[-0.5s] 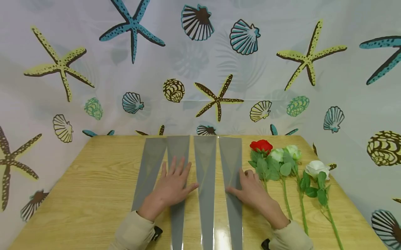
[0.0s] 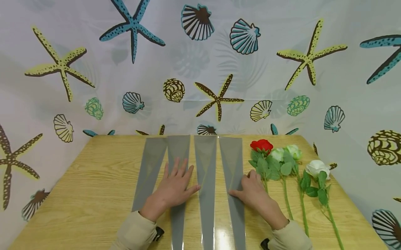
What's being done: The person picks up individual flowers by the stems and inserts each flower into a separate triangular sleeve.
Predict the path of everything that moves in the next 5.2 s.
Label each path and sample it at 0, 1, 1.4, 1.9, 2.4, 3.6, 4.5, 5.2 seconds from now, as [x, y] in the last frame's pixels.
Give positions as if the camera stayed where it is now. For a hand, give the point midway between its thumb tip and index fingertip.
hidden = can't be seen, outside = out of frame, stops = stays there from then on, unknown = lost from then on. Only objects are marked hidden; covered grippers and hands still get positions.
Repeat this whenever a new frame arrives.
gray translucent triangular sleeve: [234, 181] [235, 188] [236, 190] [223, 187] [204, 182] [199, 184] stops
right hand: [235, 187] [237, 184] [236, 177] [229, 173] [230, 163] [239, 158] [237, 160] [240, 155]

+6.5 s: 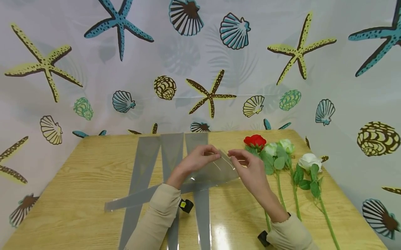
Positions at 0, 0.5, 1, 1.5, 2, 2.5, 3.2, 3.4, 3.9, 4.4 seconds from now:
left hand: [220, 155] [220, 155] [223, 156] [227, 160] [221, 153] [221, 158] [221, 163] [221, 164] [219, 166] [223, 162]
right hand: [230, 154] [230, 154] [227, 160] [223, 167] [225, 169] [225, 166] [223, 170] [223, 171] [221, 175] [222, 175]

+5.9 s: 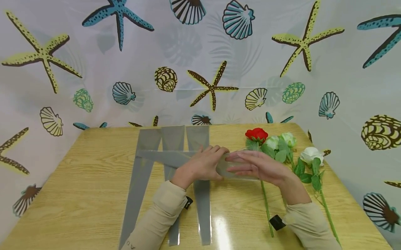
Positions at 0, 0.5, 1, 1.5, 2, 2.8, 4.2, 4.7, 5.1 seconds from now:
gray translucent triangular sleeve: [199, 163] [200, 164] [200, 163] [197, 161] [195, 160] [195, 161] [190, 163] stops
red rose with stem: [261, 174] [261, 174] [261, 174] [261, 174] [259, 173] [253, 175] [265, 124] [281, 111] [275, 115]
left hand: [227, 163] [224, 162] [221, 160] [219, 158] [217, 156] [217, 157] [213, 161] stops
right hand: [234, 154] [238, 154] [254, 146] [264, 150] [260, 146] [255, 150] [285, 97] [319, 81] [310, 91]

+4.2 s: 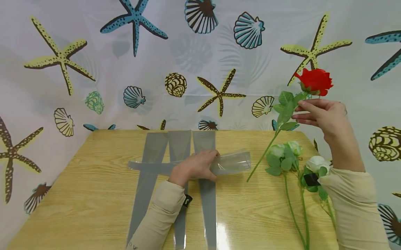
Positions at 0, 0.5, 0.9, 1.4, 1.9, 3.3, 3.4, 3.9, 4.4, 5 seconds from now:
red rose with stem: [279, 131] [295, 120] [288, 123] [269, 134] [255, 140] [244, 146] [244, 146] [245, 147] [240, 147] [232, 150]
left hand: [219, 166] [217, 167] [218, 165] [221, 160] stops
right hand: [294, 105] [328, 91] [318, 100] [291, 121] [279, 125] [267, 133] [267, 133] [267, 132] [261, 134] [253, 138]

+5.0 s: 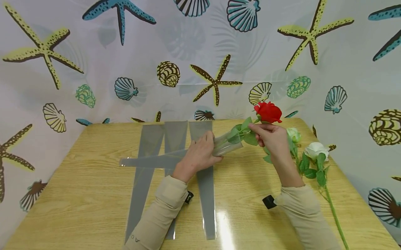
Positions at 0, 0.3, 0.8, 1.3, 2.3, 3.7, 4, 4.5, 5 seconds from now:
gray translucent triangular sleeve: [191, 156] [192, 156] [194, 155] [195, 153] [194, 150] [192, 147] stops
left hand: [219, 149] [222, 147] [215, 136] [214, 132] [215, 131] [215, 128] stops

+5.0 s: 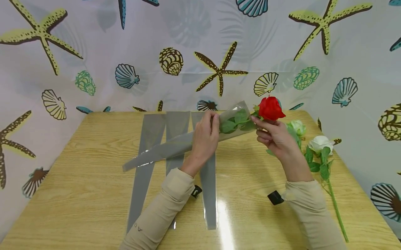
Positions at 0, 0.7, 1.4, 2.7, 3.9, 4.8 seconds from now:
red rose with stem: [224, 131] [225, 130] [224, 129] [221, 134] [218, 137] [216, 137]
right hand: [255, 120] [258, 119] [269, 108] [261, 112] [258, 121] [261, 122]

